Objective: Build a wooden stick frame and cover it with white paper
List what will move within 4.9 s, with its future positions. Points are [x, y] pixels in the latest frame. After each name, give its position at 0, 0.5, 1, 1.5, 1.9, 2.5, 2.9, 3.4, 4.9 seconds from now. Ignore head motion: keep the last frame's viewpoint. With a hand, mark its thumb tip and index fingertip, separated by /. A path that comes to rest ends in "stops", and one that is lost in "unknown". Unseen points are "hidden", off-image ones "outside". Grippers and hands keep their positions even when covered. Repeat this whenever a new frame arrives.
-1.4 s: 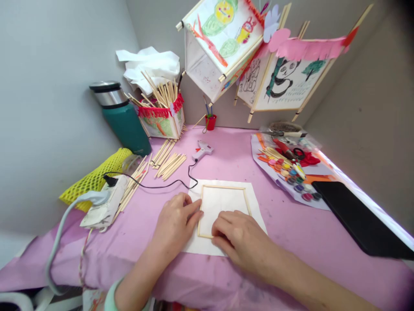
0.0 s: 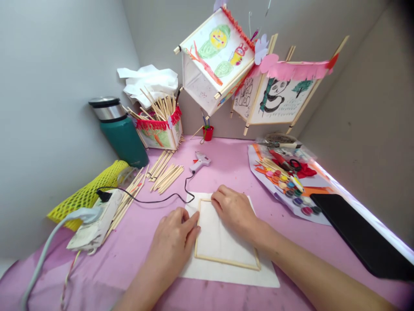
thin wooden stick: [210, 200] [210, 200] [210, 200] [221, 202] stops
thin wooden stick: [257, 254] [257, 254] [257, 254] [257, 254] [257, 254] [257, 254] [257, 254] [257, 254] [256, 234]
thin wooden stick: [227, 263] [227, 263] [227, 263] [227, 263] [227, 263] [227, 263] [227, 263] [227, 263] [251, 266]
left hand: [195, 227]/[200, 216] [195, 226]/[201, 216] [196, 227]/[200, 217] [194, 226]/[199, 217] [124, 253]/[137, 242] [140, 249]/[154, 237] [114, 247]/[129, 244] [177, 248]/[179, 240] [245, 263]/[252, 267]
right hand: [215, 199]/[214, 203] [216, 197]/[215, 202] [215, 198]/[214, 202] [222, 206]/[219, 208] [236, 204]/[234, 203] [263, 196]/[260, 196] [269, 194]/[265, 195] [255, 210]/[256, 218] [251, 227]/[266, 240]

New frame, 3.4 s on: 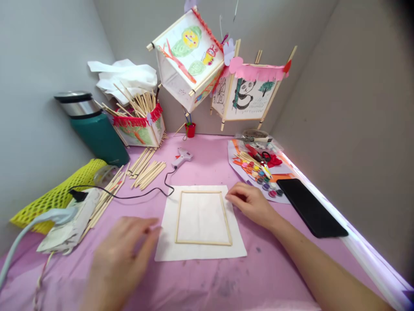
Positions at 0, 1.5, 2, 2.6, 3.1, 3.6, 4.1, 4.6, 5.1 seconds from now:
lilac hot glue gun: [183, 157] [183, 157] [183, 157] [183, 157] [183, 157] [183, 157] [238, 199] [278, 252] [258, 210]
thin wooden stick: [201, 192] [201, 192] [201, 192] [201, 192] [201, 192] [201, 192] [201, 192] [201, 192] [212, 192]
thin wooden stick: [203, 244] [223, 244] [224, 243] [203, 243] stops
left hand: [155, 235]/[157, 228] [218, 241]/[224, 243] [216, 241]/[223, 245] [193, 223]/[199, 216] [170, 169]/[170, 170] [184, 164]/[177, 163] [226, 232]/[225, 230] [200, 213]/[202, 221] [211, 188]/[214, 188]
right hand: [228, 196]/[229, 203] [226, 211]/[237, 221] [227, 212]/[237, 222] [227, 211]/[233, 217] [224, 206]/[228, 212] [230, 191]/[234, 201] [226, 225]/[214, 210] [254, 268]/[246, 240] [239, 213]/[241, 214]

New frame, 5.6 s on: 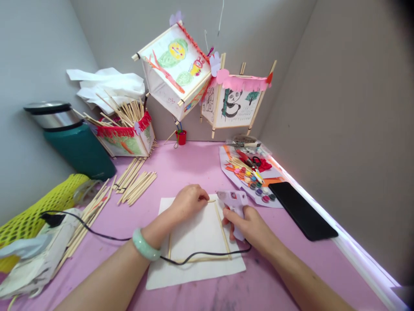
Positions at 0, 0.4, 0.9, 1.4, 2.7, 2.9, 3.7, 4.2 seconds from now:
lilac hot glue gun: [235, 206] [236, 206] [235, 206] [234, 206] [234, 205] [236, 201] [192, 165] [191, 169]
thin wooden stick: [208, 201] [209, 202] [208, 201] [208, 201] [207, 202] [207, 202] [194, 203] [194, 203]
left hand: [205, 200]/[209, 202] [204, 200]/[209, 202] [204, 201]/[209, 202] [203, 201]/[209, 202] [203, 201]/[208, 202] [203, 201]/[209, 203] [190, 172]/[189, 172] [186, 183]/[192, 183]
right hand: [224, 210]/[225, 221] [227, 209]/[231, 231] [226, 213]/[232, 232] [225, 212]/[232, 230] [230, 206]/[238, 228] [230, 200]/[232, 221] [195, 156]/[192, 161] [221, 212]/[225, 218]

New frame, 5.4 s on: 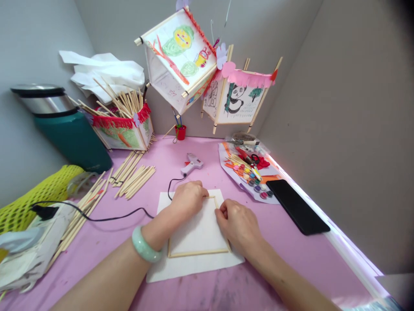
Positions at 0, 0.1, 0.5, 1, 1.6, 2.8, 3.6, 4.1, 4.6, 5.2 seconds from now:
thin wooden stick: [208, 197] [208, 197] [209, 197] [209, 197] [209, 197] [209, 197] [209, 197] [209, 197] [195, 198] [195, 198]
thin wooden stick: [199, 253] [199, 253] [199, 253] [199, 253] [199, 253] [199, 253] [199, 253] [199, 253] [199, 253] [212, 254]
left hand: [202, 196]/[208, 199] [203, 196]/[209, 199] [203, 195]/[209, 199] [203, 196]/[207, 201] [203, 196]/[208, 201] [202, 197]/[208, 202] [201, 197]/[205, 203] [202, 197]/[207, 201] [203, 192]/[206, 194] [201, 262]/[211, 255]
right hand: [221, 209]/[222, 214] [222, 210]/[223, 215] [221, 209]/[222, 214] [221, 209]/[222, 213] [221, 209]/[223, 214] [224, 209]/[224, 213] [223, 209]/[223, 214] [222, 208]/[223, 213] [235, 219]/[233, 226] [241, 241]/[237, 245]

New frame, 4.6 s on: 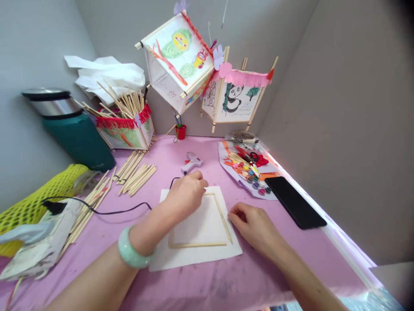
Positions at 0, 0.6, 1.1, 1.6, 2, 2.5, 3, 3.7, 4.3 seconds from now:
thin wooden stick: [198, 244] [210, 244] [214, 244] [214, 245] [214, 244] [214, 245] [214, 245] [200, 246] [200, 246]
left hand: [202, 189]/[205, 190] [200, 253]/[210, 247] [207, 245]/[212, 246] [207, 246]/[213, 246] [207, 246]/[213, 247] [207, 245]/[213, 247] [207, 245]/[213, 245] [171, 239]/[175, 231] [139, 247]/[149, 243]
right hand: [233, 213]/[232, 221] [239, 234]/[234, 238] [237, 237]/[235, 242] [235, 240]/[235, 245] [234, 240]/[234, 248] [233, 240]/[233, 248] [232, 241]/[232, 249] [231, 242]/[231, 249] [229, 243]/[230, 249]

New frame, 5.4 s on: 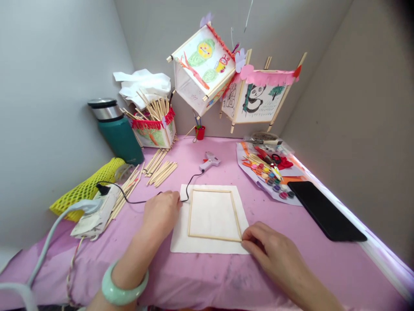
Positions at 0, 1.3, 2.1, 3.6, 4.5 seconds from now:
thin wooden stick: [212, 191] [212, 191] [212, 191] [200, 191] [213, 191]
thin wooden stick: [215, 238] [217, 239] [216, 238] [216, 238] [231, 240]
left hand: [177, 200]/[178, 203] [189, 233]/[193, 241] [189, 225]/[194, 222] [188, 214]/[192, 207] [226, 240]/[232, 237]
right hand: [247, 239]/[246, 247] [248, 238]/[247, 245] [251, 230]/[250, 238] [203, 189]/[201, 194] [235, 204]/[243, 214]

